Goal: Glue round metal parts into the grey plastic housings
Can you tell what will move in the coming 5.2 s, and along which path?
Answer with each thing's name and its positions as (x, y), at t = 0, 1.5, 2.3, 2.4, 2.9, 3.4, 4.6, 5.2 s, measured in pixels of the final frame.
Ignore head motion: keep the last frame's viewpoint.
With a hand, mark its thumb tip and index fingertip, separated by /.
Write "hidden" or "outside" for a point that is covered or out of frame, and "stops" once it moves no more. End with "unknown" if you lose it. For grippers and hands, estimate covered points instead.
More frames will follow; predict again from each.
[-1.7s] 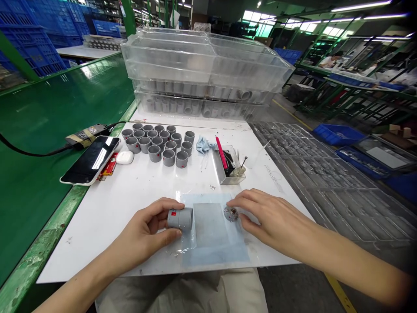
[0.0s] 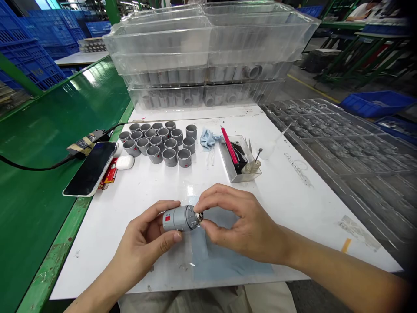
grey plastic housing with red mark: (177, 219) (185, 235) (184, 237) (184, 234) (202, 212) (212, 217) (210, 212) (217, 223)
round metal part: (195, 217) (204, 236) (203, 240) (203, 235) (208, 226) (212, 219) (211, 213) (217, 223)
thin metal rod with dark knob: (257, 156) (257, 156) (257, 156) (257, 156) (257, 156) (257, 156) (220, 199) (276, 149)
left hand: (183, 227)/(180, 204) (189, 250)/(192, 221) (190, 251)/(192, 222) (189, 247)/(191, 220) (209, 219)/(204, 199) (212, 224)/(208, 190) (214, 223)/(203, 187) (213, 230)/(213, 197)
right hand: (206, 223)/(195, 212) (215, 237)/(204, 226) (212, 241)/(201, 232) (212, 239)/(203, 229) (223, 226)/(209, 226) (265, 160)/(263, 152) (230, 199)/(229, 207) (288, 143)/(288, 144)

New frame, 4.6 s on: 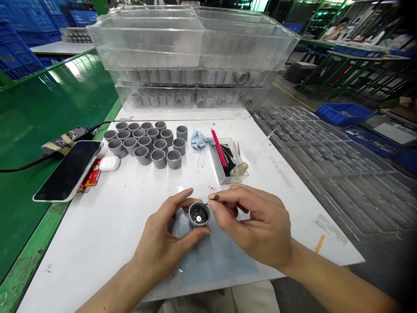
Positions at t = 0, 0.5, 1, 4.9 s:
grey plastic housing with red mark: (199, 215) (206, 226) (209, 231) hidden
round metal part: (199, 217) (205, 226) (208, 231) hidden
thin metal rod with dark knob: (208, 203) (263, 152) hidden hidden
left hand: (203, 226)/(193, 190) (201, 233)/(202, 200) (204, 236)/(211, 206) (97, 221)/(104, 203)
right hand: (218, 203)/(217, 211) (273, 147)/(273, 148) unknown

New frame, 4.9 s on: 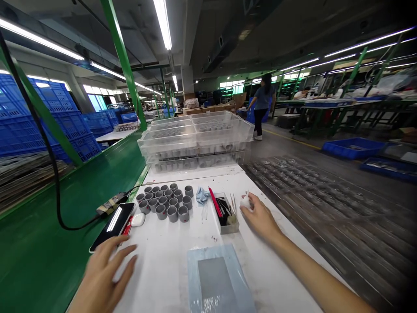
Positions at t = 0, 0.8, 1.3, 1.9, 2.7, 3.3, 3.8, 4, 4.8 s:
grey plastic housing with red mark: (184, 214) (181, 264) (177, 262) (177, 266) (185, 268) (181, 265) (183, 266) stops
white glue bottle: (246, 203) (257, 214) (223, 240) (225, 234) (224, 237) (218, 237) (217, 235) (214, 236) (212, 238)
left hand: (133, 263)/(138, 249) (174, 247)/(180, 246) (178, 257)/(177, 248) (182, 271)/(174, 241) (188, 277)/(181, 254) (186, 274)/(177, 256) (185, 275)/(180, 263) stops
right hand: (242, 206)/(246, 193) (242, 210)/(245, 195) (204, 242)/(204, 241) (208, 236)/(207, 238) (209, 236)/(207, 243) (202, 237)/(208, 252) (203, 235)/(213, 255) (205, 233)/(209, 253) (202, 236)/(208, 256)

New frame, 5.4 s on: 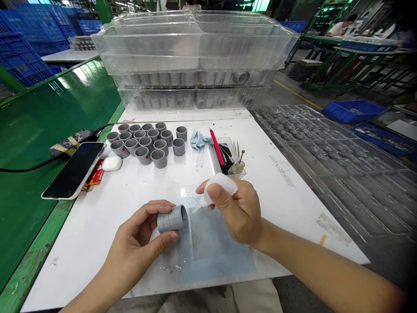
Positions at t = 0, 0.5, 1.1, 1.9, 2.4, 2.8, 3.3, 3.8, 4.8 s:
grey plastic housing with red mark: (172, 219) (172, 221) (172, 221) (174, 223) (176, 230) (171, 219) stops
white glue bottle: (220, 188) (221, 187) (222, 186) (223, 186) (229, 186) (234, 184) (227, 189) (223, 189) (224, 187)
left hand: (175, 227)/(170, 211) (176, 227)/(171, 209) (175, 224)/(171, 209) (175, 222)/(172, 212) (174, 224)/(177, 219) (177, 228)/(172, 206) (177, 223)/(172, 202) (178, 225)/(175, 206) (176, 227)/(171, 204)
right hand: (209, 184)/(203, 201) (211, 184)/(204, 202) (213, 182)/(199, 196) (213, 182)/(201, 199) (224, 184)/(207, 202) (226, 181)/(207, 194) (214, 190)/(206, 204) (209, 188)/(206, 207) (216, 180)/(203, 199)

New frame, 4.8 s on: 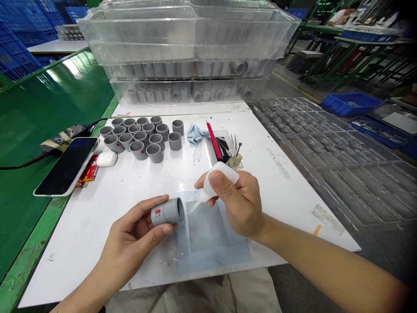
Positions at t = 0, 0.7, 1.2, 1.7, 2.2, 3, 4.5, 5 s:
white glue bottle: (220, 180) (220, 179) (217, 180) (215, 182) (221, 179) (210, 182) (250, 144) (250, 144)
left hand: (173, 221)/(167, 198) (173, 221)/(165, 222) (172, 223)/(164, 223) (173, 223)/(164, 225) (171, 223)/(167, 205) (170, 224)/(166, 212) unknown
right hand: (211, 172)/(199, 193) (209, 178)/(199, 192) (204, 180)/(201, 198) (200, 181)/(207, 207) (212, 173)/(198, 191) (197, 179)/(194, 198) (328, 132)/(331, 131) (332, 143)/(336, 142)

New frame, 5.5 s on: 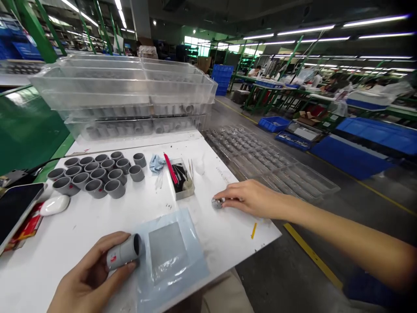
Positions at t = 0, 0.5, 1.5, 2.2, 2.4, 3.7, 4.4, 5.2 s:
grey plastic housing with red mark: (124, 252) (126, 252) (122, 251) (122, 251) (123, 251) (127, 255) (130, 246) (145, 238)
round metal part: (218, 203) (206, 210) (138, 238) (136, 242) (136, 243) (135, 246) (141, 243) (145, 240)
left hand: (134, 257)/(127, 237) (132, 259)/(129, 237) (129, 256)/(128, 235) (130, 258)/(128, 235) (130, 259)/(128, 236) (132, 263)/(126, 237) (134, 250)/(124, 217) (145, 247)/(139, 218)
right hand: (225, 202)/(216, 198) (211, 211)/(207, 209) (150, 240)/(136, 233) (148, 242)/(133, 236) (148, 242)/(132, 237) (145, 244)/(133, 238) (153, 256)/(149, 236) (185, 176)/(187, 176)

